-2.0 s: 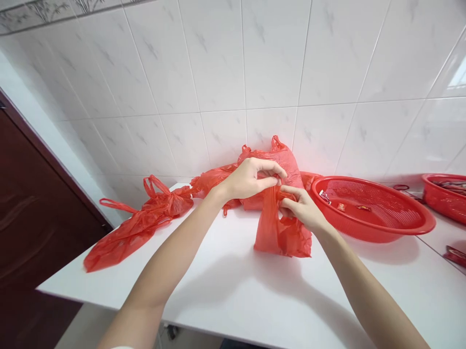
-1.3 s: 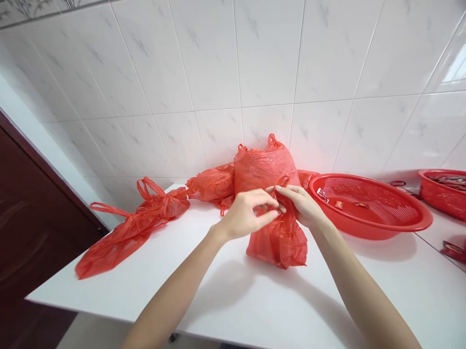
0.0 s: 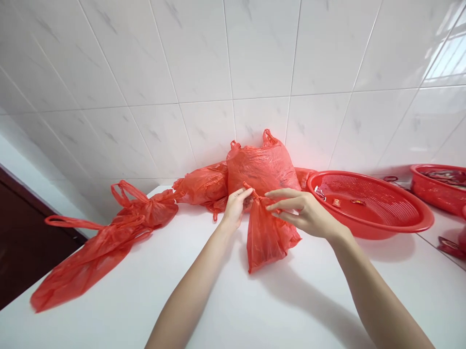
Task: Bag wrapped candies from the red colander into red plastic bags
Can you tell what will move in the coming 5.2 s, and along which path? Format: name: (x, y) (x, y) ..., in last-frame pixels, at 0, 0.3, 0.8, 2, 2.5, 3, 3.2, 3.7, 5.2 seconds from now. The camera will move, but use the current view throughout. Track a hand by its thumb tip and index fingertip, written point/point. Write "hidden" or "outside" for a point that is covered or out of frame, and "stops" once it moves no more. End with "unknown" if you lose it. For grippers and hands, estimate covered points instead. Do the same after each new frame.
small red plastic bag of candies: (269, 236) (256, 232) (268, 237) (133, 222) stops
left hand: (256, 188)/(252, 195) (245, 189)/(240, 196) (276, 207)/(272, 183) (136, 185)/(131, 195) unknown
right hand: (274, 212)/(265, 214) (274, 235)/(277, 241) (266, 202)/(282, 208) (272, 227)/(265, 219) (276, 270)/(267, 264) outside outside outside/(258, 342) unknown

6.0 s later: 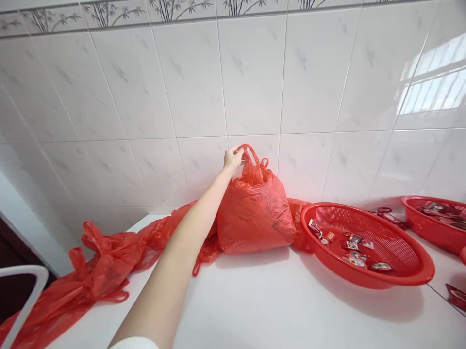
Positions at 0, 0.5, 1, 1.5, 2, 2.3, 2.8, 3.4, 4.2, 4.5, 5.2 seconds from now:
thin red plastic bag: (251, 169) (245, 159) (225, 220) (225, 276) (229, 274) (243, 288) (255, 299) (247, 292) (240, 290) (248, 294) (249, 303)
left hand: (245, 146)/(247, 149) (235, 113)/(238, 117) (216, 147)/(219, 153) (228, 202)/(230, 206) (194, 223)/(217, 252) (228, 277)/(211, 300) (234, 298)/(242, 313) (212, 317)/(216, 321) (213, 308)/(212, 327) (212, 312)/(209, 330) (222, 316)/(225, 317)

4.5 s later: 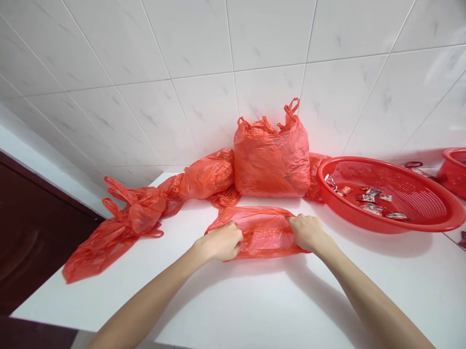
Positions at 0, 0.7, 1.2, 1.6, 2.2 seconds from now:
left hand: (232, 245)/(231, 256) (241, 248)/(242, 249) (252, 241)/(260, 250) (245, 245)/(249, 237) (253, 246)/(253, 230)

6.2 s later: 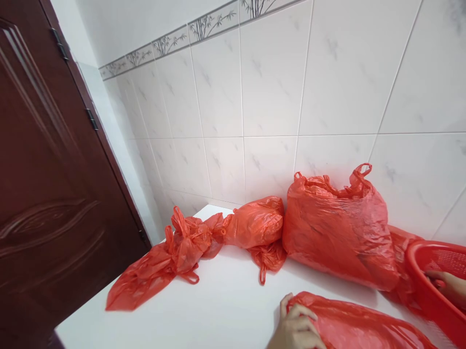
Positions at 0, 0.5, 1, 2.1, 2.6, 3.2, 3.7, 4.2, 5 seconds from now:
thin red plastic bag: (357, 328) (364, 343) (353, 347) (340, 338) (349, 345) (349, 345) (349, 345) (349, 345) (339, 331)
handful of wrapped candies: hidden hidden (422, 265) (323, 331) (351, 309) (346, 277) (344, 277) (357, 290) (337, 327)
left hand: outside outside/(322, 348) (314, 337)/(321, 334) (314, 336)/(319, 317) (353, 320)/(348, 283) (345, 289)/(330, 260) (348, 291)/(327, 257) (362, 314)/(347, 295) (306, 280)/(304, 273)

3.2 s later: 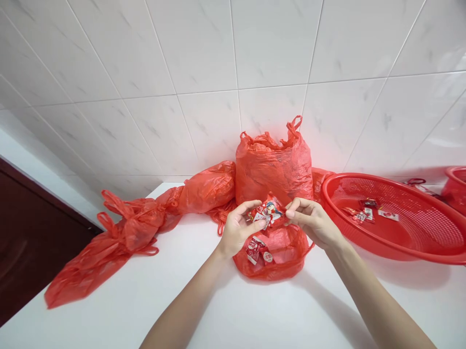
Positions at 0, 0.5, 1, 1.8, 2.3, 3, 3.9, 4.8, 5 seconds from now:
thin red plastic bag: (274, 255) (274, 255) (274, 255) (268, 250) (270, 250) (276, 242) (289, 242) (281, 247) (280, 250)
handful of wrapped candies: (268, 213) (268, 214) (276, 220) (266, 248) (270, 246) hidden hidden hidden hidden
left hand: (267, 222)/(262, 205) (270, 222)/(262, 203) (277, 234)/(273, 226) (247, 225)/(248, 220) (236, 244)/(253, 223) (222, 200)/(219, 195) (284, 186)/(282, 182) (261, 210)/(258, 210) (280, 206)/(279, 205)
right hand: (285, 215)/(291, 218) (279, 212)/(283, 214) (284, 206)/(288, 212) (272, 243)/(269, 248) (287, 236)/(276, 227) (337, 203)/(334, 186) (287, 210)/(277, 208) (295, 196)/(299, 211) (282, 207)/(285, 217)

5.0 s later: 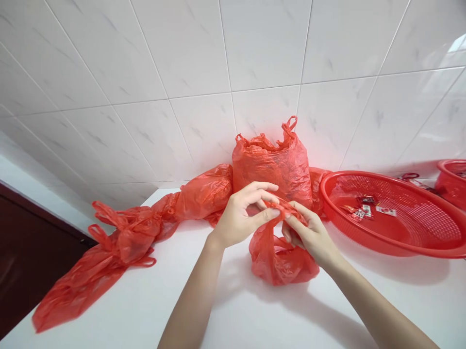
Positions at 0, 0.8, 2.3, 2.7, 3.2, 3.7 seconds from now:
thin red plastic bag: (282, 256) (286, 259) (268, 241) (274, 235) (285, 250) (312, 281)
left hand: (280, 210)/(279, 209) (290, 222)/(286, 203) (252, 204)/(248, 200) (249, 196)/(247, 189) (285, 214)/(291, 216) (320, 238)/(316, 241)
right hand: (282, 211)/(285, 220) (282, 207)/(294, 226) (296, 251)/(297, 260) (307, 231)/(311, 234) (289, 219)/(294, 220) (319, 204)/(326, 201)

